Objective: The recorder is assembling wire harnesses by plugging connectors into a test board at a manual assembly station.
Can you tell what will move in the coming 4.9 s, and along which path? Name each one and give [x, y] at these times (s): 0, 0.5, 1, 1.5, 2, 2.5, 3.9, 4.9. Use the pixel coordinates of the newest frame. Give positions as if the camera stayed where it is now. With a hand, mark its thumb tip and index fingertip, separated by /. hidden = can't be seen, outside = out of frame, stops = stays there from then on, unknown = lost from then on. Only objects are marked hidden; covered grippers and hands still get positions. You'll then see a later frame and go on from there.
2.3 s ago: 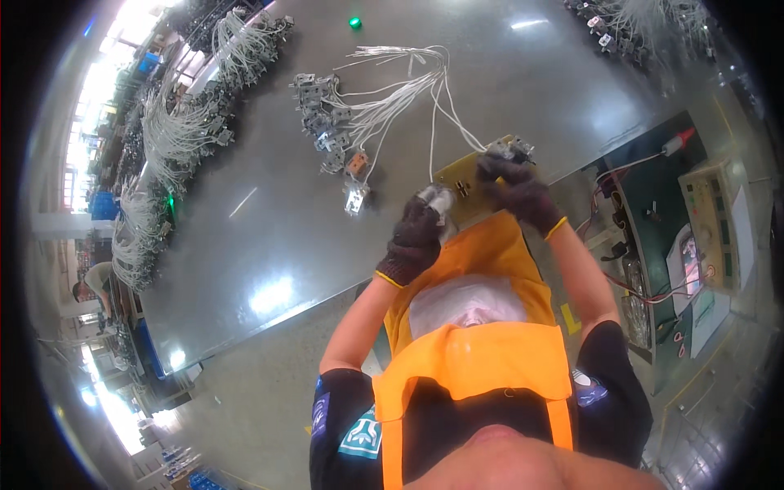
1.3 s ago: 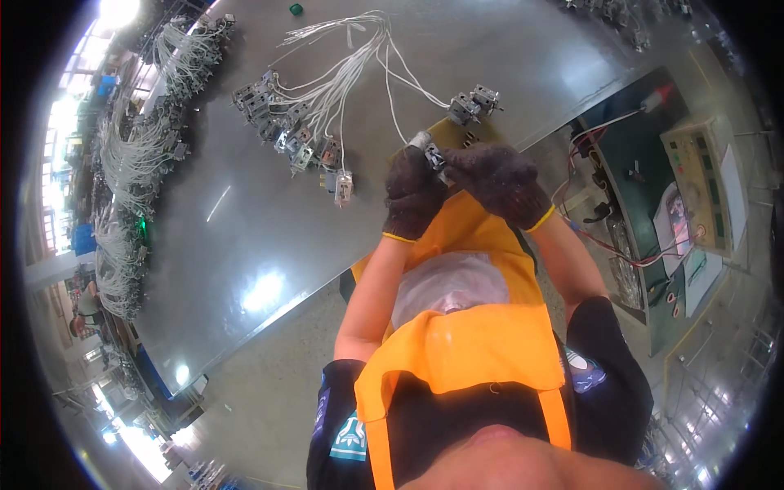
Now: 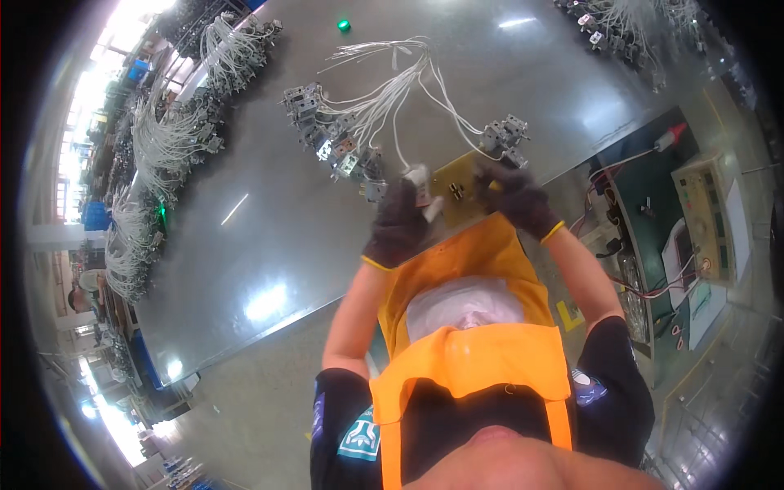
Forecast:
tied bundle of white wires with metal connectors: [392, 110] [397, 106] [399, 111] [392, 106] [402, 100] [397, 108] [406, 133] [406, 135]
small yellow-handled screwdriver: [492, 184] hidden hidden hidden hidden [440, 49] [493, 180] [457, 225]
left hand: [433, 202]/[426, 174] [468, 191]/[447, 168] [473, 191]/[459, 161] [478, 194]/[464, 166] [401, 147]/[397, 132] [441, 181]/[443, 157] [473, 189]/[454, 161] [433, 223]/[433, 202]
right hand: [485, 186]/[481, 157] [500, 171]/[492, 152] [487, 196]/[479, 183] [485, 192]/[487, 188] [473, 209]/[469, 179] [418, 53]/[445, 32] [499, 194]/[489, 171] [454, 228]/[445, 213]

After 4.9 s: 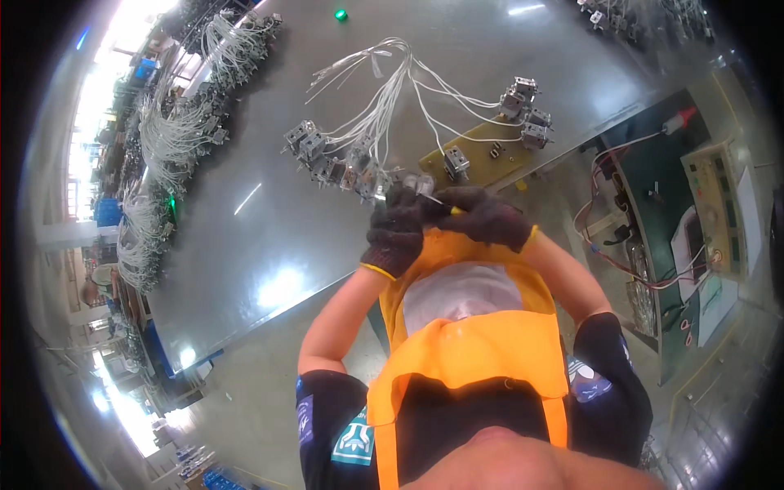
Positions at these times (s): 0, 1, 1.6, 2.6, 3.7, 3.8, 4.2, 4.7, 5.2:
tied bundle of white wires with metal connectors: [398, 120] [397, 110] [403, 107] [403, 105] [405, 99] [406, 100] [410, 102] [405, 107] [400, 114]
small yellow-handled screwdriver: [451, 208] hidden hidden hidden [444, 219] [446, 210] [456, 175] [466, 137] [469, 157]
left hand: [428, 207]/[427, 186] [439, 180]/[425, 158] [469, 174]/[445, 145] [479, 175]/[461, 144] [419, 165]/[414, 136] [401, 155]/[400, 129] [451, 172]/[446, 144] [438, 188]/[415, 157] [461, 179]/[447, 154]
right hand: [448, 211]/[440, 197] [480, 142]/[474, 126] [478, 178]/[468, 159] [485, 184]/[485, 179] [445, 214]/[435, 192] [458, 205]/[450, 179] [463, 167]/[465, 138] [442, 143]/[457, 116] [442, 170]/[444, 157]

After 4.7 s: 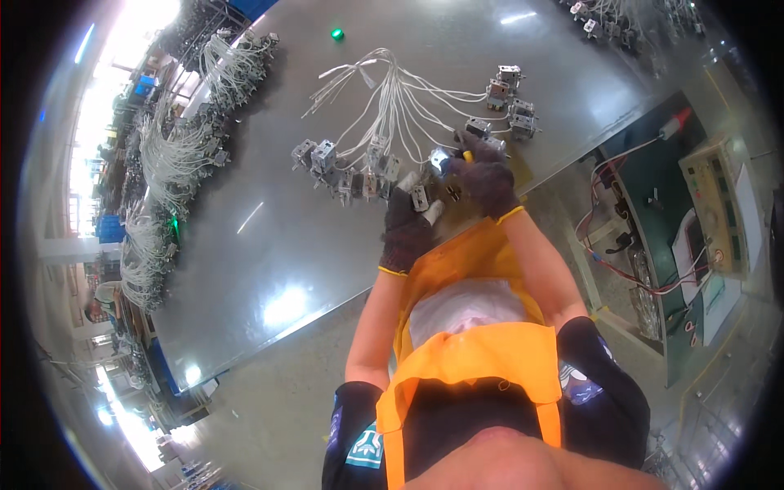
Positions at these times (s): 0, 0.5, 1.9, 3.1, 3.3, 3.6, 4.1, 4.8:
small yellow-handled screwdriver: [467, 154] [471, 177] hidden [467, 192] [465, 184] [517, 150] [496, 178] [461, 220]
left hand: [441, 207]/[417, 177] [463, 197]/[448, 173] [479, 194]/[460, 167] [399, 183]/[392, 159] [418, 165]/[399, 146] [439, 185]/[426, 170] [477, 189]/[461, 161] [427, 188]/[422, 158]
right hand: [443, 162]/[457, 133] [444, 191]/[446, 177] [474, 201]/[471, 188] [459, 197]/[452, 178] [460, 192]/[460, 170] [501, 166]/[494, 147] [483, 196]/[475, 177] [458, 227]/[450, 207]

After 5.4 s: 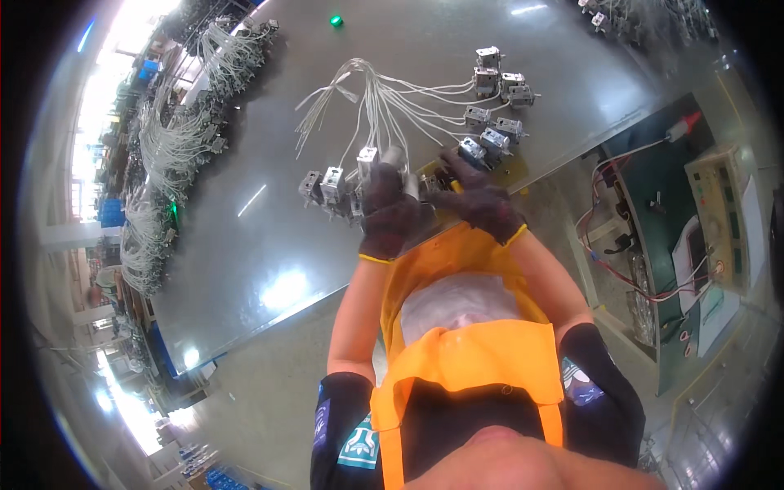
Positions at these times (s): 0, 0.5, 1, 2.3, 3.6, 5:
tied bundle of white wires with metal connectors: [398, 125] [397, 126] [399, 128] [415, 121] [407, 124] [408, 126]
small yellow-handled screwdriver: [454, 185] [468, 166] hidden hidden [501, 158] [455, 218]
left hand: [406, 175]/[397, 149] [454, 189]/[432, 154] [433, 199]/[413, 171] [437, 203]/[427, 171] [439, 184]/[430, 158] [424, 166]/[392, 126]
right hand: [434, 194]/[444, 154] [446, 172]/[451, 147] [467, 163]/[460, 150] [457, 221]/[450, 212] [487, 168]/[483, 146] [449, 225]/[441, 208]

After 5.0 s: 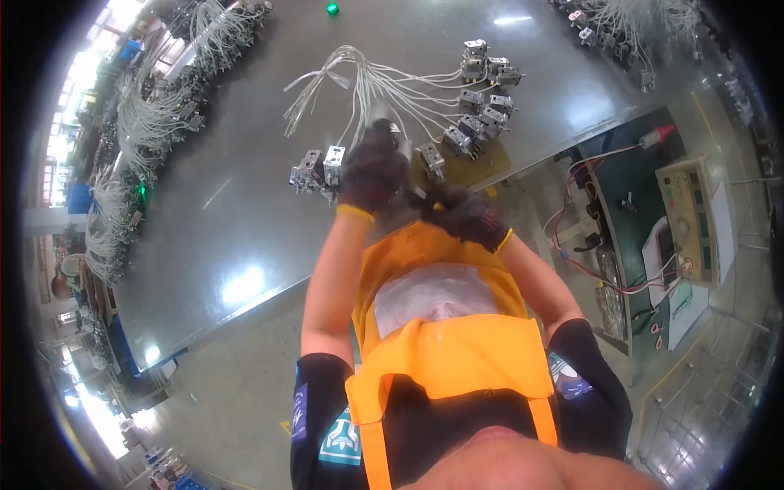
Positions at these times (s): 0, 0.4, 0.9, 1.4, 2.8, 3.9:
small yellow-handled screwdriver: [435, 205] [475, 159] [467, 164] hidden [476, 147] hidden
left hand: [409, 150]/[383, 109] [421, 185]/[424, 156] [437, 170]/[416, 147] [452, 173]/[433, 145] [434, 174]/[412, 150] [453, 169]/[442, 148]
right hand: [429, 210]/[421, 194] [464, 161]/[459, 138] [454, 173]/[445, 152] [466, 177]/[457, 153] [468, 159]/[458, 145] [454, 177]/[460, 176]

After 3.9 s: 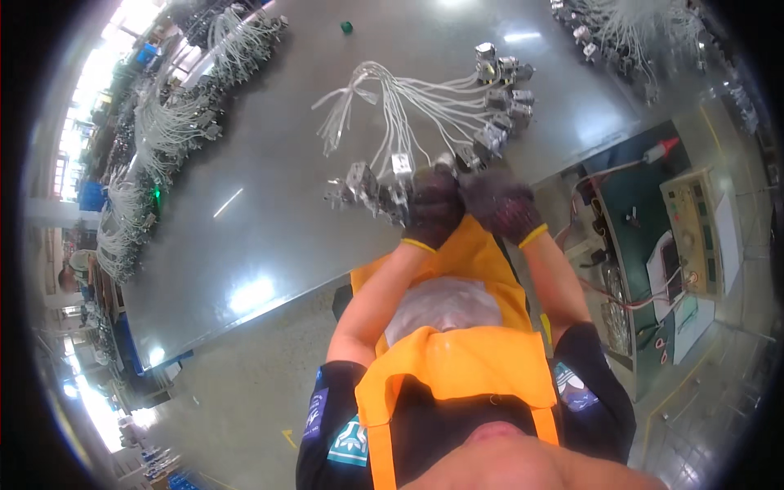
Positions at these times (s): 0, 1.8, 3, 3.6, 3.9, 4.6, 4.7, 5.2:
small yellow-handled screwdriver: hidden hidden [453, 199] [479, 178] [470, 173] hidden hidden hidden
left hand: [462, 186]/[452, 165] [457, 183]/[437, 159] [378, 156]/[345, 128] [435, 197]/[426, 170] [452, 187]/[433, 164] [467, 189]/[456, 166] stops
right hand: [463, 193]/[468, 193] [468, 166]/[461, 150] [439, 208]/[434, 184] [469, 192]/[457, 162] [467, 185]/[458, 161] [463, 195]/[463, 186] stops

